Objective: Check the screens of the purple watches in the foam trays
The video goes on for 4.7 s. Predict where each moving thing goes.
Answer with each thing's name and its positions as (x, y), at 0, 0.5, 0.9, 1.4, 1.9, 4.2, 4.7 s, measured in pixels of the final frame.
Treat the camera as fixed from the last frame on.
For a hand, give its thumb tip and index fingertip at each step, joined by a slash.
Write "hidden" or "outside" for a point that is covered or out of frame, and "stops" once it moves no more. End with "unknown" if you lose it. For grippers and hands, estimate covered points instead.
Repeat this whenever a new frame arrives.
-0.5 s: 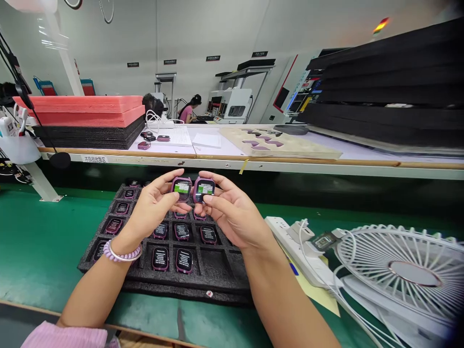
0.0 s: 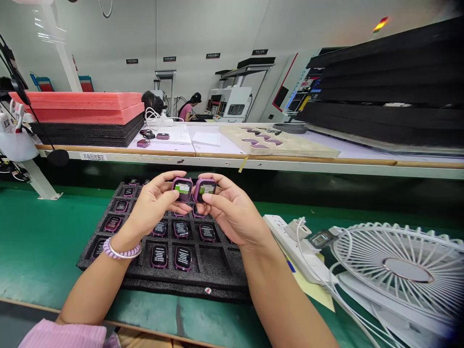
purple smartwatch: (182, 189) (181, 186) (175, 182) (166, 177) (169, 177) (146, 169) (174, 184)
purple smartwatch: (205, 190) (202, 189) (202, 186) (205, 183) (204, 184) hidden (195, 190)
left hand: (182, 193)/(185, 174) (181, 192)/(182, 170) (178, 191)/(175, 166) (176, 187)/(166, 162) (179, 189)/(169, 164) (138, 170)/(146, 157) (183, 193)/(177, 168)
right hand: (200, 196)/(199, 179) (202, 190)/(198, 177) (207, 181)/(201, 172) (202, 193)/(202, 171) (203, 193)/(201, 172) unknown

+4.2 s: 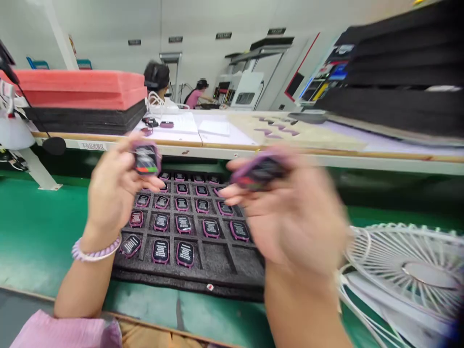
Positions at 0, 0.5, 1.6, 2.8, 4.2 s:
purple smartwatch: (146, 159) (177, 177) (182, 182) (181, 180) (180, 179)
left hand: (137, 160)/(146, 145) (188, 187)/(181, 159) (186, 186)/(186, 169) (191, 194)/(186, 169) (188, 195)/(184, 163)

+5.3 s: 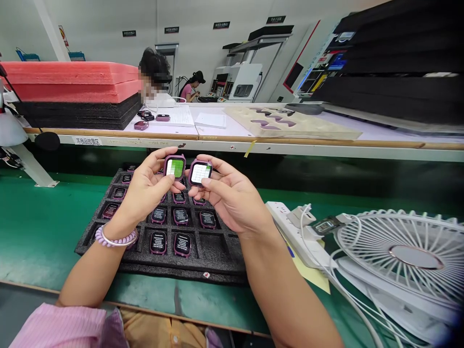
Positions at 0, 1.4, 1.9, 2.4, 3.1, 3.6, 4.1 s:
purple smartwatch: (174, 167) (179, 167) (178, 166) (177, 168) (177, 169) (177, 176) (219, 245)
purple smartwatch: (200, 173) (211, 178) (208, 175) (205, 175) (207, 174) (215, 177) (262, 254)
left hand: (180, 174)/(176, 149) (181, 182)/(180, 151) (179, 181)/(179, 150) (179, 181)/(179, 151) (175, 170)/(178, 153) (192, 190)/(182, 161) (225, 258)/(220, 235)
right hand: (198, 179)/(197, 158) (202, 170)/(205, 164) (196, 185)/(204, 162) (195, 183)/(202, 160) (203, 184)/(204, 161) (221, 176)/(207, 162) (250, 259)/(243, 233)

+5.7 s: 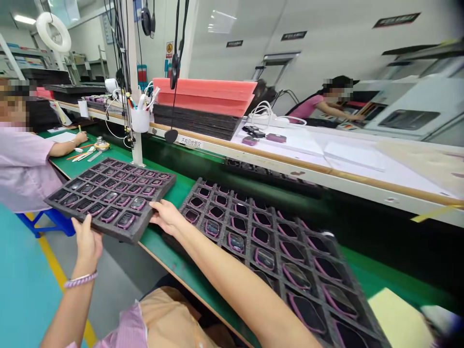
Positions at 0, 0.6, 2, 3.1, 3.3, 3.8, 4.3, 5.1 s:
gray foam tray of watches: (265, 259) (249, 247) (241, 263) stops
purple smartwatch: hidden hidden (209, 188) (244, 192) (240, 195) (247, 198) stops
purple smartwatch: hidden hidden (225, 194) (264, 199) (263, 201) (269, 202) (274, 202) (274, 203)
right hand: (145, 202)/(149, 200) (314, 237)/(312, 220) (223, 197)/(228, 194) (271, 201)/(257, 193) (269, 201)/(256, 194) (277, 205)/(261, 195) (281, 206)/(266, 194) (282, 207)/(267, 195)

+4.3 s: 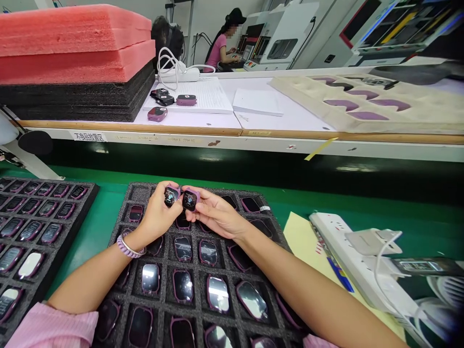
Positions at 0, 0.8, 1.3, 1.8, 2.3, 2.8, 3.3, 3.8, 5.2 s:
purple smartwatch: (170, 196) (172, 197) (172, 197) (172, 196) (172, 196) (175, 195) (180, 197) (180, 196) (170, 194)
purple smartwatch: (190, 199) (191, 201) (191, 201) (191, 201) (191, 201) (197, 196) stops
left hand: (181, 198)/(176, 188) (182, 198)/(177, 188) (181, 198)/(178, 188) (182, 198)/(178, 188) (181, 199)/(178, 188) (179, 188)/(176, 181) (182, 197)/(180, 188) (184, 198)/(181, 188) (180, 198)/(176, 185)
right hand: (196, 205)/(183, 189) (197, 206)/(184, 190) (197, 207)/(183, 191) (196, 207)/(182, 191) (196, 207)/(183, 191) (199, 192)/(191, 185) (199, 200)/(194, 187) (198, 200)/(194, 187) (197, 204)/(192, 188)

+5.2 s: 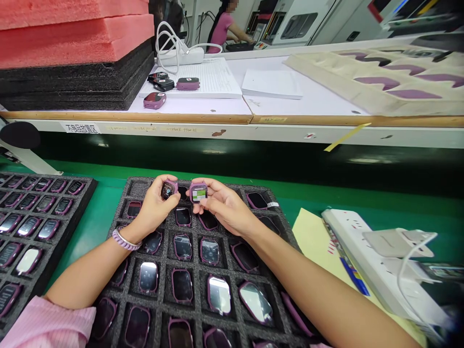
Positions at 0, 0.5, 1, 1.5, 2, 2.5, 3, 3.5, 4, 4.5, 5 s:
purple smartwatch: (168, 189) (168, 190) (168, 189) (168, 189) (168, 189) (167, 189) (178, 188) (179, 193) (179, 193) (182, 194) (182, 195)
left hand: (178, 194)/(175, 180) (176, 193)/(174, 181) (176, 193)/(174, 180) (176, 193)/(174, 181) (176, 193)/(174, 181) (175, 193)/(173, 181) (180, 190)/(176, 174) (181, 195)/(178, 183) (182, 195)/(178, 184) (184, 192)/(181, 183) (184, 196)/(183, 185)
right hand: (196, 201)/(192, 183) (196, 201)/(191, 184) (196, 197)/(192, 183) (198, 195)/(195, 182) (198, 195)/(195, 182) (198, 196)/(195, 183) (202, 192)/(199, 177) (202, 197)/(197, 180) (201, 197)/(196, 180) (199, 191)/(198, 182) (199, 192)/(197, 183)

